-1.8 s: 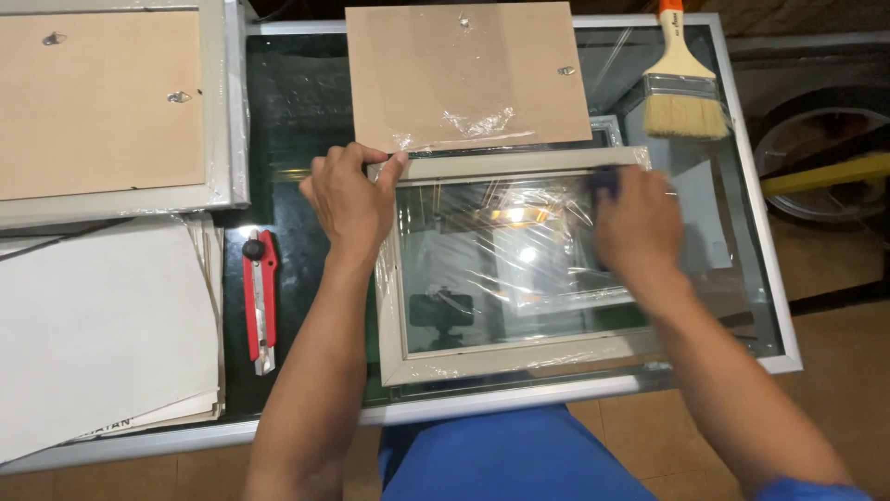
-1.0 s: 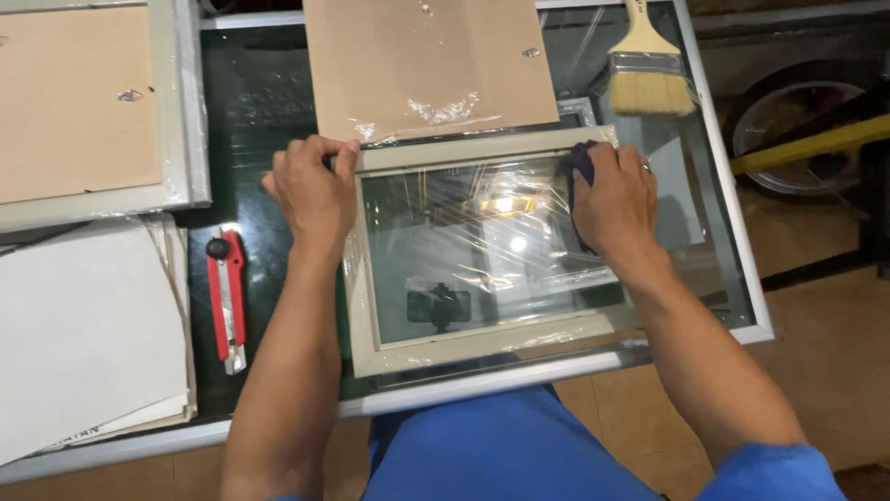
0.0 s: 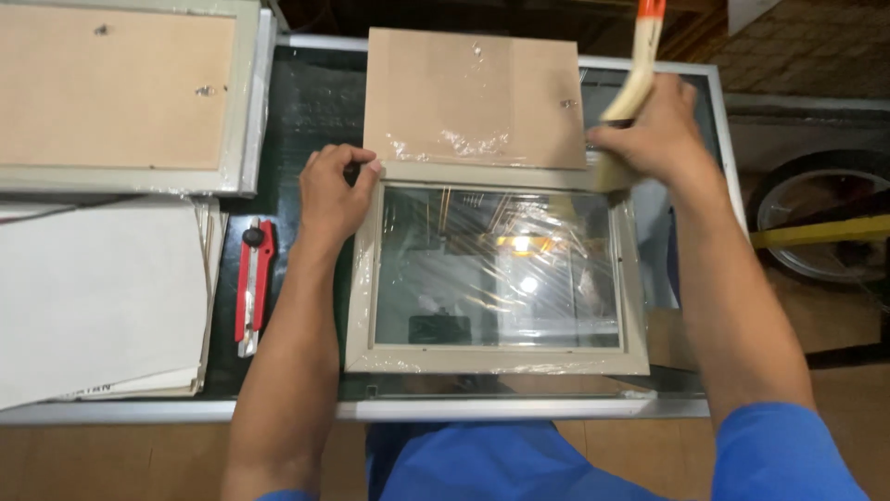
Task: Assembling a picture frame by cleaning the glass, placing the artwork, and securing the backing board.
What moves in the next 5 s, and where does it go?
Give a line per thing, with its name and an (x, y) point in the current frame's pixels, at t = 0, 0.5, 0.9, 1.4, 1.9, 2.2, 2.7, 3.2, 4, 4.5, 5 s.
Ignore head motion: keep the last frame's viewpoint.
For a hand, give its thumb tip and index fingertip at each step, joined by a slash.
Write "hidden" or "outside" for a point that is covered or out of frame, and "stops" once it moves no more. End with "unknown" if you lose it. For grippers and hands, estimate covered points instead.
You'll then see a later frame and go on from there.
paintbrush with orange-tipped handle: (633, 95) (547, 203) (499, 228) (658, 261) (434, 309) (693, 291) (626, 178) (568, 200) (480, 284) (445, 187) (469, 294)
left hand: (372, 168)/(369, 161) (374, 170)/(379, 163) (388, 182)/(379, 162) (387, 182)/(378, 160) (394, 193)/(386, 159) (392, 183)/(386, 159) (388, 185)/(390, 166) (392, 186)/(388, 167) (390, 185)/(386, 166) (370, 168)/(382, 153) (414, 171)/(409, 141)
right hand: (597, 135)/(647, 85) (515, 249)/(540, 190) (454, 290)/(480, 244) (629, 311)/(649, 242) (418, 361)/(410, 289) (675, 350)/(682, 273) (622, 200)/(619, 170) (557, 217)/(557, 195) (486, 320)/(486, 309) (442, 199)/(436, 173) (470, 333)/(486, 304)

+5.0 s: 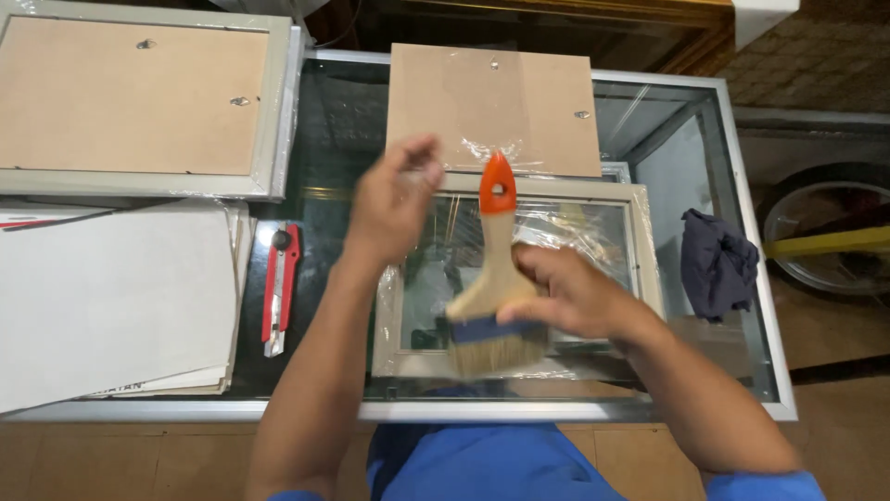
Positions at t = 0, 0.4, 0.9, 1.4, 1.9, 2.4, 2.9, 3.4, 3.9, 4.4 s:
paintbrush with orange-tipped handle: (496, 289) (512, 266) (624, 213) (377, 223) (553, 270) (664, 322) (458, 314) (545, 310) (599, 296) (630, 284)
left hand: (443, 172)/(437, 144) (481, 231)/(474, 211) (598, 197)/(593, 188) (332, 220)/(322, 208) (501, 252)/(495, 233) (638, 325)/(641, 312) (431, 325)/(435, 313) (507, 327)/(501, 317) (567, 324)/(558, 302) (602, 294)/(593, 290)
right hand: (498, 327)/(513, 300) (635, 163)/(623, 149) (655, 172)/(625, 147) (646, 177)/(620, 150) (645, 175)/(616, 150) (639, 172)/(618, 146) (643, 174)/(624, 145) (641, 172)/(622, 147) (638, 173)/(619, 145) (653, 172)/(624, 144)

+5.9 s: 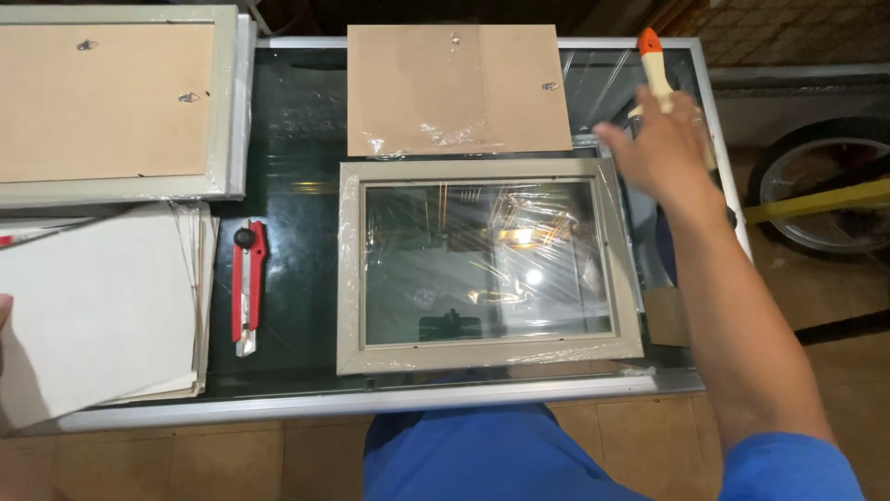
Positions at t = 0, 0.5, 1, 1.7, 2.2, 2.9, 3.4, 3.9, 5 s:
paintbrush with orange-tipped handle: (661, 95) (661, 114) stops
white-backed artwork sheet: hidden hidden (80, 319) (445, 323) (499, 262) (500, 283) (484, 272) stops
clear plastic film: (435, 100) (435, 100) (435, 100) (435, 100) (435, 100) (435, 100) (435, 100) (435, 100) (458, 105)
right hand: (599, 127)/(641, 86) (560, 174)/(573, 134) (492, 257)/(483, 191) (575, 293)/(572, 285) (650, 253)/(642, 223) (629, 265)/(632, 238) (529, 309)/(547, 254) (512, 320)/(530, 240) (566, 66)/(528, 92)

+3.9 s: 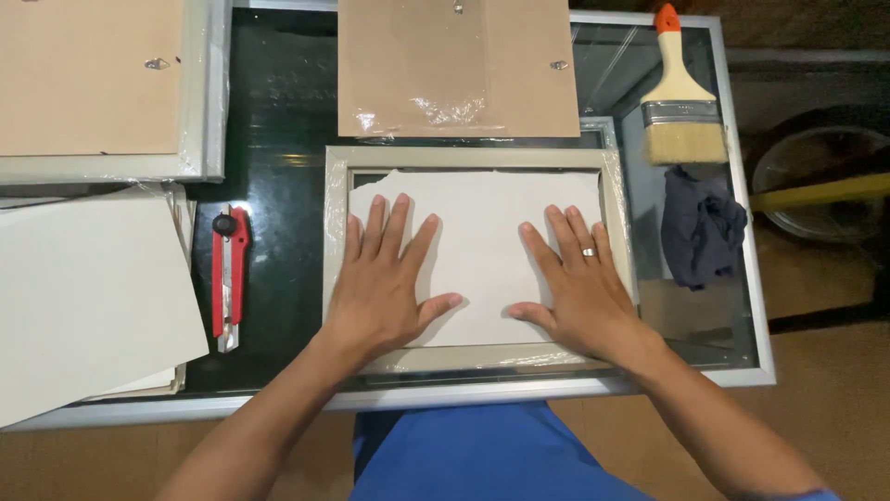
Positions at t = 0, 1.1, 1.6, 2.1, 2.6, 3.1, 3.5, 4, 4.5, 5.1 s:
clear plastic film: (435, 77) (452, 80) (460, 44) (456, 153) (484, 180) (475, 269) (474, 259) (473, 257) (473, 257) hidden
brown backing board: (456, 65) (456, 65) (456, 65) (456, 65) (456, 65) (456, 65) (456, 65) (456, 76) (464, 141) (479, 271)
left hand: (464, 292)/(430, 221) (390, 71)/(363, 62) (365, 3)/outside (433, 206)/(433, 198) (356, 219)/(368, 195) (419, 371)/(422, 336) (467, 378)/(477, 323) (519, 381)/(523, 324) (494, 375)/(510, 324) (491, 379)/(503, 341)
right hand: (505, 312)/(525, 228) (571, 40)/(527, 68) (548, 31)/(539, 40) (518, 106)/(421, 59) (629, 188)/(624, 186) (581, 348)/(571, 292) (569, 304)/(566, 266) (506, 46)/outside unknown

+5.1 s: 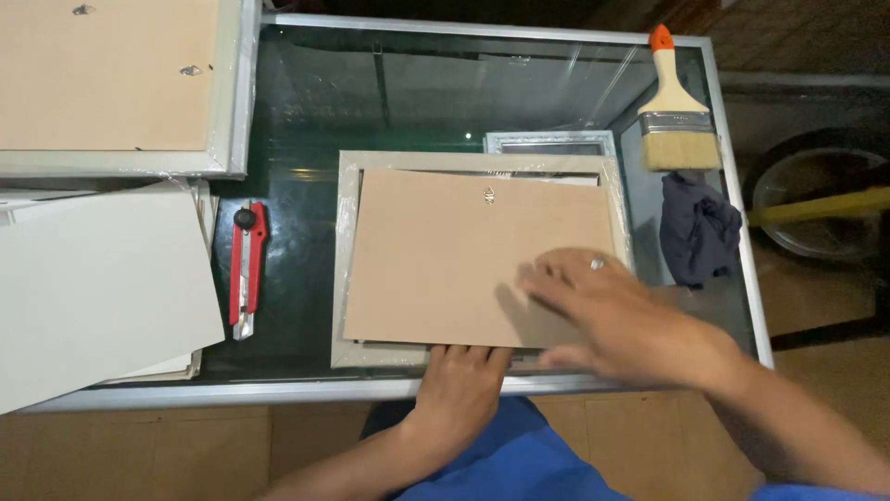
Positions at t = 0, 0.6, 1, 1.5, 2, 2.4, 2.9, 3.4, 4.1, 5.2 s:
left hand: (492, 371)/(504, 334) (496, 383)/(506, 348) (423, 345)/(375, 283) (423, 343)/(371, 281) (421, 345)/(370, 281) (420, 342)/(374, 283) (432, 335)/(400, 275) (601, 238)/(606, 223) (594, 236)/(597, 226) (585, 231)/(596, 181)
right hand: (549, 348)/(525, 269) (555, 344)/(539, 266) (536, 344)/(563, 267) (531, 349)/(564, 265) (531, 347)/(575, 258) (533, 344)/(577, 255) (607, 299)/(625, 245) (613, 249)/(616, 245) (608, 244)/(613, 244) (599, 248)/(610, 244)

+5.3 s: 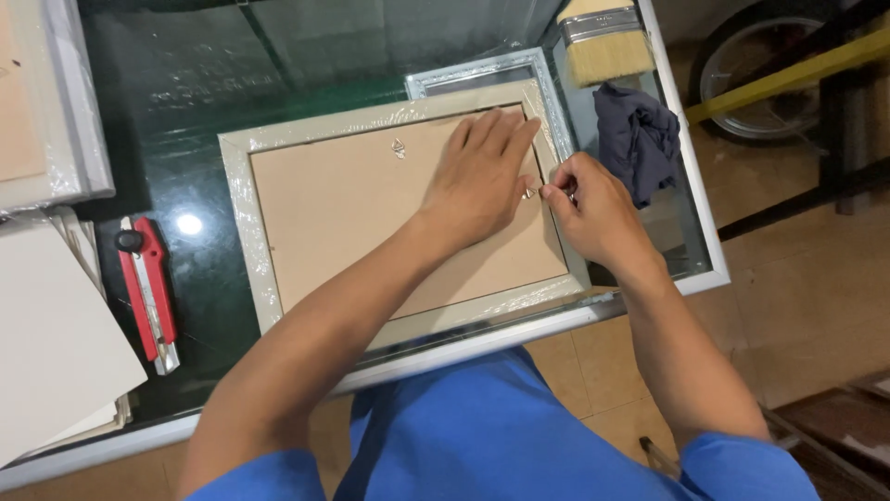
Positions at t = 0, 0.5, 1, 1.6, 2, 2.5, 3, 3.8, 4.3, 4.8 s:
left hand: (525, 188)/(531, 130) (329, 159)/(321, 137) (380, 333)/(378, 295) (381, 361)/(374, 310) (354, 334)/(354, 329) (307, 287)/(311, 298) (270, 253)/(268, 260) (266, 144)/(275, 148) (296, 138)/(303, 137) (312, 141)/(313, 138)
right hand: (547, 198)/(558, 190) (484, 139)/(490, 121) (508, 313)/(506, 269) (519, 308)/(513, 272) (520, 309)/(507, 299) (536, 233)/(537, 235) (550, 194)/(562, 197) (491, 121)/(494, 118) (502, 123)/(501, 123) (498, 117)/(503, 113)

